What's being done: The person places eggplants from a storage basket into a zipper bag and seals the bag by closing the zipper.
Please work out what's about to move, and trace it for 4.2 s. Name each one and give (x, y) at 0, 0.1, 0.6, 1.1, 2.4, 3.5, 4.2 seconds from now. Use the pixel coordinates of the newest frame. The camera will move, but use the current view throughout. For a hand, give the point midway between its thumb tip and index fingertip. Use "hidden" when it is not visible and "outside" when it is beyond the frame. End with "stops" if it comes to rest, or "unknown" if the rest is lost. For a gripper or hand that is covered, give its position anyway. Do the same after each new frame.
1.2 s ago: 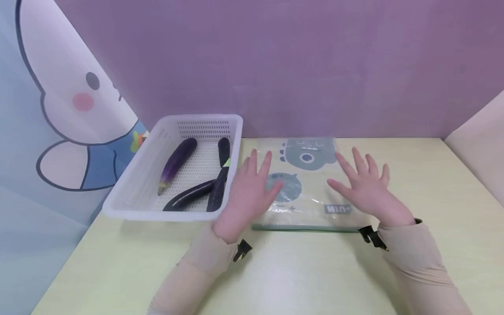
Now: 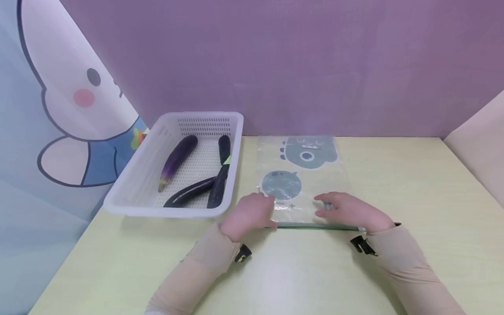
clear printed zipper bag: (303, 179) (303, 179) (303, 179) (302, 178) (301, 175) (297, 170) (295, 174)
left hand: (271, 223) (270, 225) (269, 222) (268, 220) (273, 203) (283, 201) (280, 210)
right hand: (313, 206) (313, 208) (317, 220) (323, 213) (335, 191) (335, 182) (331, 191)

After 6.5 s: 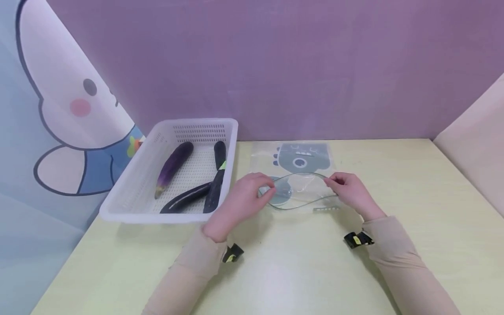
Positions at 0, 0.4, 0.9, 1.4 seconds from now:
left hand: (274, 190) (268, 178) (249, 159) (223, 129)

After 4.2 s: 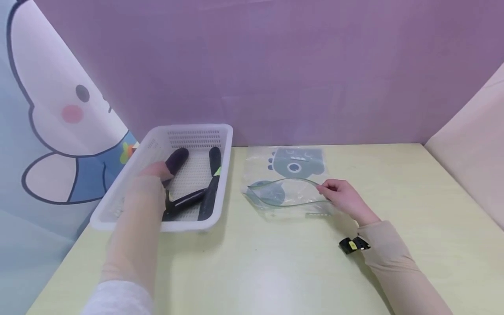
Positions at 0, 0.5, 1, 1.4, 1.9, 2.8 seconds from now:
purple eggplant with pale stem: (169, 170) (171, 169) (172, 169) (178, 163) (184, 152) (201, 132)

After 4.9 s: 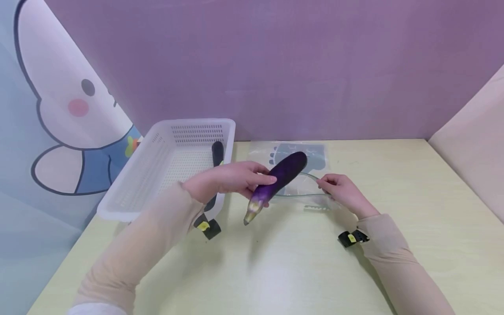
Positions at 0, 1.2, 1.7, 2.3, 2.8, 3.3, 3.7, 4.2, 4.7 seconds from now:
purple eggplant with pale stem: (276, 182) (277, 202) (282, 205) (289, 202) (288, 196) (283, 181) (278, 175) (293, 175) (301, 170)
left hand: (274, 182) (275, 204) (280, 210) (289, 208) (291, 202) (286, 189) (281, 179) (294, 178) (302, 169)

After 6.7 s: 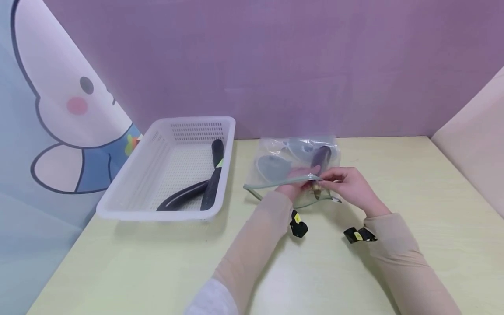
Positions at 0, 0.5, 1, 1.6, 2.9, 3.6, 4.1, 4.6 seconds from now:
left hand: (319, 173) (319, 178) (320, 180) (315, 183) (305, 190) (300, 188) (296, 178) (274, 158)
right hand: (317, 183) (321, 195) stops

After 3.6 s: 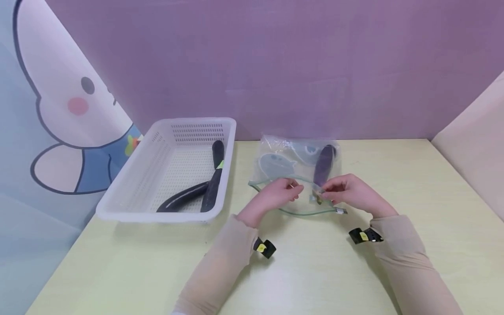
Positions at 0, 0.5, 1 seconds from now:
left hand: (301, 190) (297, 180) (275, 159)

